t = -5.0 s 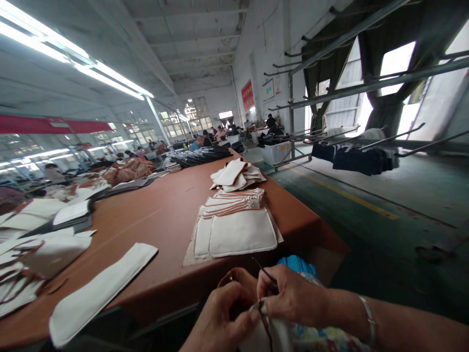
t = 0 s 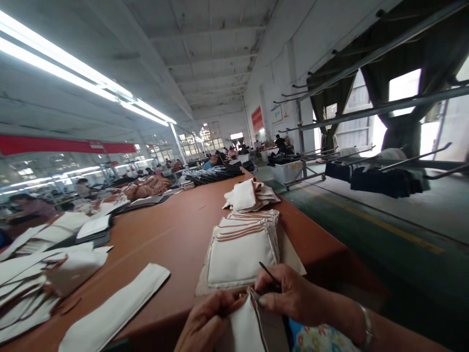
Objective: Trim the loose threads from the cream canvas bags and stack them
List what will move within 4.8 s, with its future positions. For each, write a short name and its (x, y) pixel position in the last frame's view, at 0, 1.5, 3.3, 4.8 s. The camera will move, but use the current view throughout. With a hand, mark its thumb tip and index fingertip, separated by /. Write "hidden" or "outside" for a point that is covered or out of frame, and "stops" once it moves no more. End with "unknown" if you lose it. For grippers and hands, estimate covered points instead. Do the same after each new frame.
thin dark thread snips: (270, 275) (305, 289) (285, 284) (300, 271)
cream canvas bag with brown trim: (251, 327) outside (275, 320) (280, 318)
left hand: (232, 331)/(237, 325) (298, 333)/(290, 343) (274, 292)/(270, 305) unknown
right hand: (264, 310)/(263, 304) (301, 322)/(301, 327) (279, 294)/(280, 296) (292, 287)/(296, 294)

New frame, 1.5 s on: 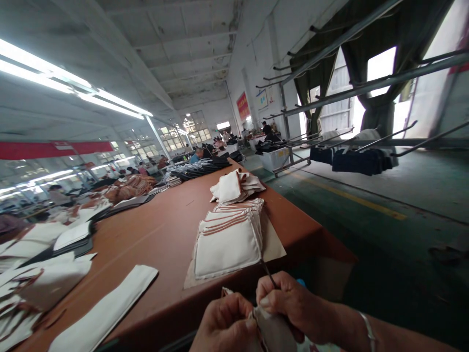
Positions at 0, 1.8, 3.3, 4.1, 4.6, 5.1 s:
thin dark thread snips: (270, 277) (256, 273) (271, 258) (263, 255) (260, 282) (261, 288)
cream canvas bag with brown trim: (268, 330) (252, 305) (256, 302) (267, 288) (258, 332) (257, 331)
left hand: (256, 321)/(252, 328) (246, 281)/(243, 293) unknown
right hand: (263, 307)/(264, 311) (251, 283)/(251, 284) (262, 274)/(267, 279) (259, 281)/(261, 275) (250, 321)/(253, 316) (256, 304)/(256, 309)

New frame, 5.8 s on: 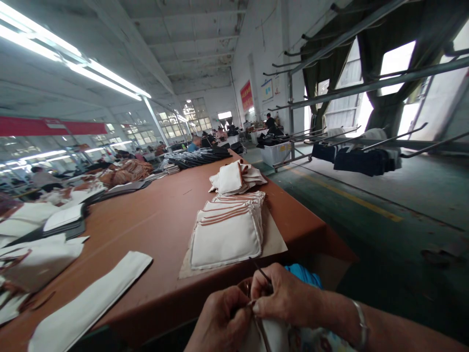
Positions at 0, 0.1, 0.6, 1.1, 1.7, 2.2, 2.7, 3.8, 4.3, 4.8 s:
thin dark thread snips: (262, 274) (265, 272) (272, 279) (280, 287) (274, 281) (253, 199) (245, 168) hidden (231, 231) (237, 222)
cream canvas bag with brown trim: (262, 330) (263, 331) (259, 340) (269, 338) (268, 338) (232, 212) (221, 172) (224, 175) stops
cream canvas bag with brown trim: (225, 241) (225, 241) (225, 241) (225, 241) (225, 241) (225, 241) (225, 241) hidden (214, 326) (221, 332)
cream canvas bag with brown trim: hidden hidden hidden hidden hidden hidden hidden (225, 235) (223, 242) (224, 245)
left hand: (250, 311)/(250, 323) (251, 310)/(248, 324) (255, 306)/(256, 339) (261, 320)/(247, 342) (250, 307)/(248, 336) unknown
right hand: (257, 311)/(255, 307) (259, 306)/(256, 307) (271, 328)/(262, 331) (267, 304)/(272, 318) (260, 309)/(266, 313) unknown

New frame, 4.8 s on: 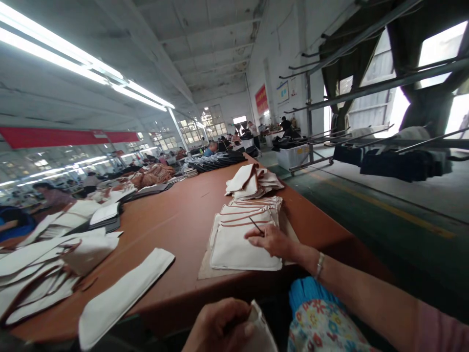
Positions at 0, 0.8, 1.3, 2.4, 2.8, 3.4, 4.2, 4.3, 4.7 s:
thin dark thread snips: (256, 227) (272, 300) (265, 351) (287, 304) (288, 308) (289, 319) (288, 315) (287, 306) (289, 317)
cream canvas bag with brown trim: (243, 337) (256, 351) outside outside outside outside outside outside outside
right hand: (251, 239)/(249, 238) outside/(263, 333) (270, 342)/(268, 343) (278, 351)/(274, 350) outside outside outside (283, 343)/(286, 348) outside/(288, 351)

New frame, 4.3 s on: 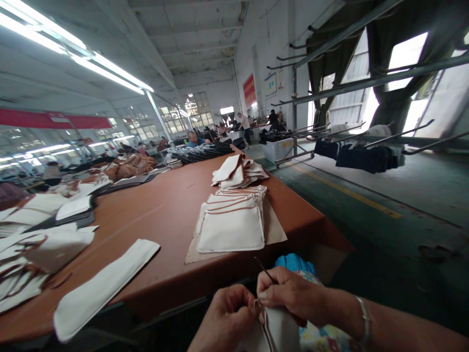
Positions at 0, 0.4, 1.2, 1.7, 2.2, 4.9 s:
thin dark thread snips: (265, 272) (266, 279) (274, 282) (279, 284) (288, 262) (264, 249)
cream canvas bag with brown trim: (273, 330) (272, 331) (258, 321) (273, 314) (286, 320) (266, 305)
left hand: (260, 308)/(253, 317) (255, 311)/(257, 319) (269, 314)/(257, 331) (264, 312)/(264, 325) (270, 300)/(264, 295) (224, 319)/(225, 311)
right hand: (261, 299)/(264, 303) (268, 306)/(265, 304) (285, 338)/(271, 328) (280, 314)/(281, 318) (280, 299)/(282, 309) (254, 289)/(258, 285)

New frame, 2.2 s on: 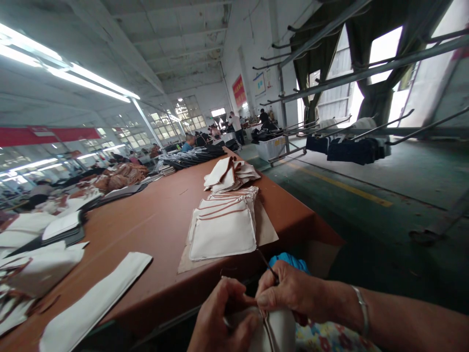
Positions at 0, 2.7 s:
thin dark thread snips: (269, 267) (244, 257)
cream canvas bag with brown trim: (265, 329) (245, 315)
left hand: (251, 309)/(245, 305) (199, 336)/(206, 325)
right hand: (260, 307)/(262, 317) (231, 301)/(239, 294)

